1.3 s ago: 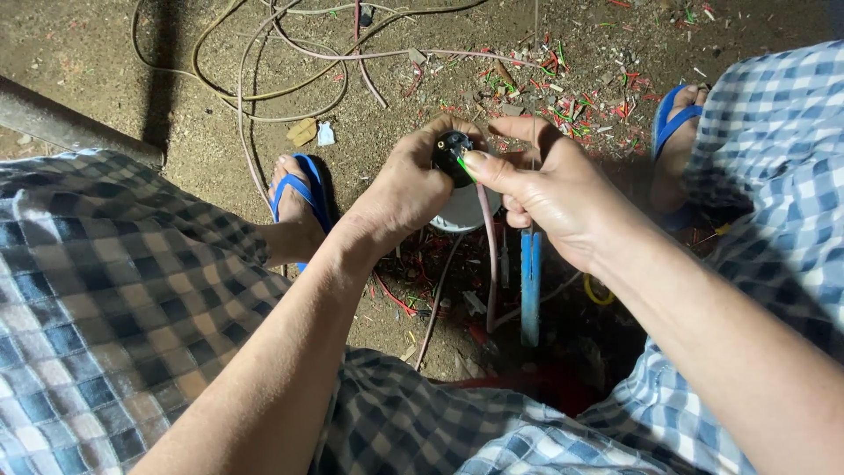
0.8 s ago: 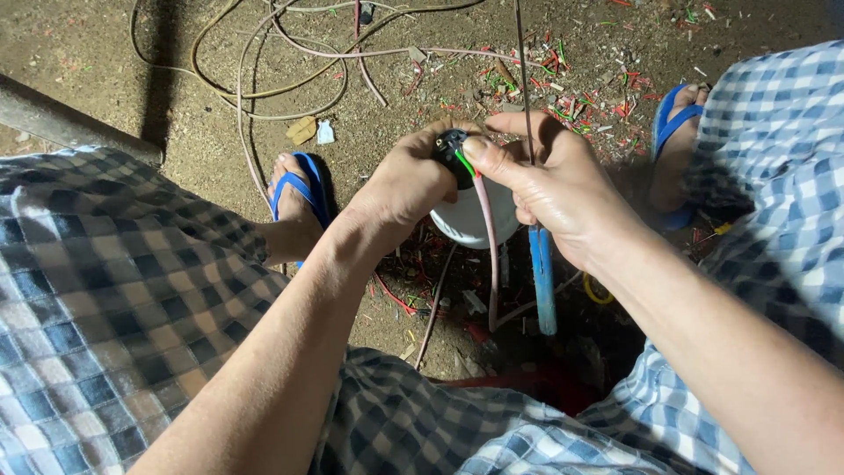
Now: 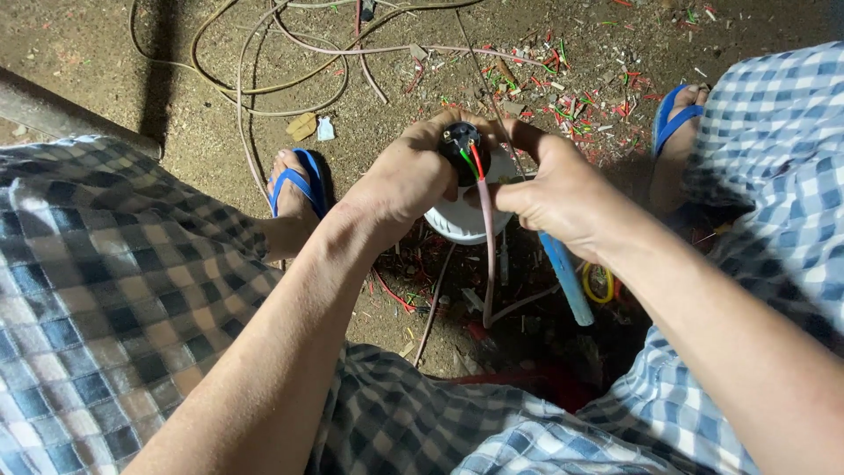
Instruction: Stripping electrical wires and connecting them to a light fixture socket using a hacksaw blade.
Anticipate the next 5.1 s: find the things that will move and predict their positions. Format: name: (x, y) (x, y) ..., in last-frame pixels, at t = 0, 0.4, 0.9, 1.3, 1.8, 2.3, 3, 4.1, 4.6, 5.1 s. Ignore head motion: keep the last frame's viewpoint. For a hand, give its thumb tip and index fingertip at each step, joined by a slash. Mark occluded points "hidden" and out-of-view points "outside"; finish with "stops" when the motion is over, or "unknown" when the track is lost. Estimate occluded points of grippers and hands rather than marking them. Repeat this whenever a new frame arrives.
black socket with white light bulb: (462, 156) (472, 146) (493, 134) (496, 139) (495, 146) (495, 149) (487, 147) (490, 150) (489, 157) (496, 153)
hacksaw blade with blue handle: (524, 174) (537, 196) (542, 149) (542, 155) (538, 160) (536, 165) (533, 168) (535, 171) (542, 168) (546, 164)
pink cable with red and green wires: (489, 231) (498, 226) (495, 228) (481, 228) (471, 230) (469, 230) (469, 231) (506, 239) (465, 235) (462, 230)
left hand: (451, 198)/(489, 138) (461, 173)/(478, 110) (512, 158)/(492, 172) (493, 146)/(486, 164) (478, 143)/(464, 160) (477, 142)/(456, 135) (485, 139)/(455, 140) (488, 152)/(469, 132) (464, 142)/(474, 133) (476, 144)/(461, 152)
right hand: (498, 209)/(492, 125) (500, 189)/(515, 141) (499, 157)/(512, 116) (478, 166)/(506, 125) (489, 173)/(504, 139) (489, 176)/(502, 146) (517, 191)/(491, 177) (531, 221)/(475, 173) (503, 184)/(502, 162) (492, 180)/(505, 156)

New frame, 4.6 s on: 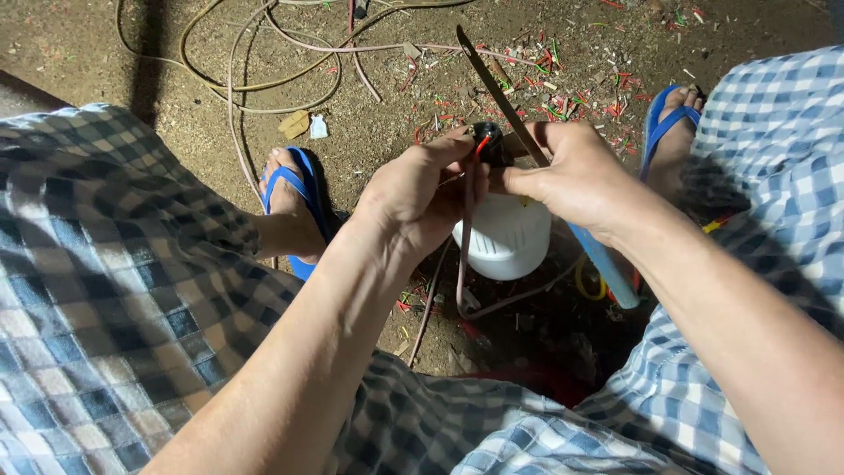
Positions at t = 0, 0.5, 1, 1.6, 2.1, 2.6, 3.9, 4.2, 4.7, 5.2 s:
black socket with white light bulb: (492, 153) (499, 149) (499, 146) (497, 145) (490, 143) (492, 154) (484, 138) (483, 143) (486, 142) (495, 157)
hacksaw blade with blue handle: (545, 165) (549, 161) (547, 159) (542, 157) (537, 157) (536, 166) (537, 159) (534, 164) (554, 202) (554, 183)
pink cable with red and green wires: (467, 231) (464, 226) (458, 226) (454, 229) (460, 257) (455, 226) (473, 229) (476, 232) (476, 224) (485, 217)
left hand: (468, 137)/(477, 128) (480, 139)/(464, 147) (479, 144)/(468, 145) (476, 144)/(464, 147) (461, 135)/(455, 123) (472, 140)/(464, 138) (454, 144)/(455, 138) (464, 156)/(463, 148) (430, 124)/(426, 128) (145, 169)/(123, 158)
right hand: (506, 180)/(504, 158) (495, 176)/(508, 152) (495, 169)/(510, 153) (494, 164)/(509, 151) (486, 168)/(501, 152) (487, 179)/(499, 151) (475, 151)/(486, 122) (476, 159)/(481, 126) (486, 146)/(490, 123) (502, 151)/(516, 147)

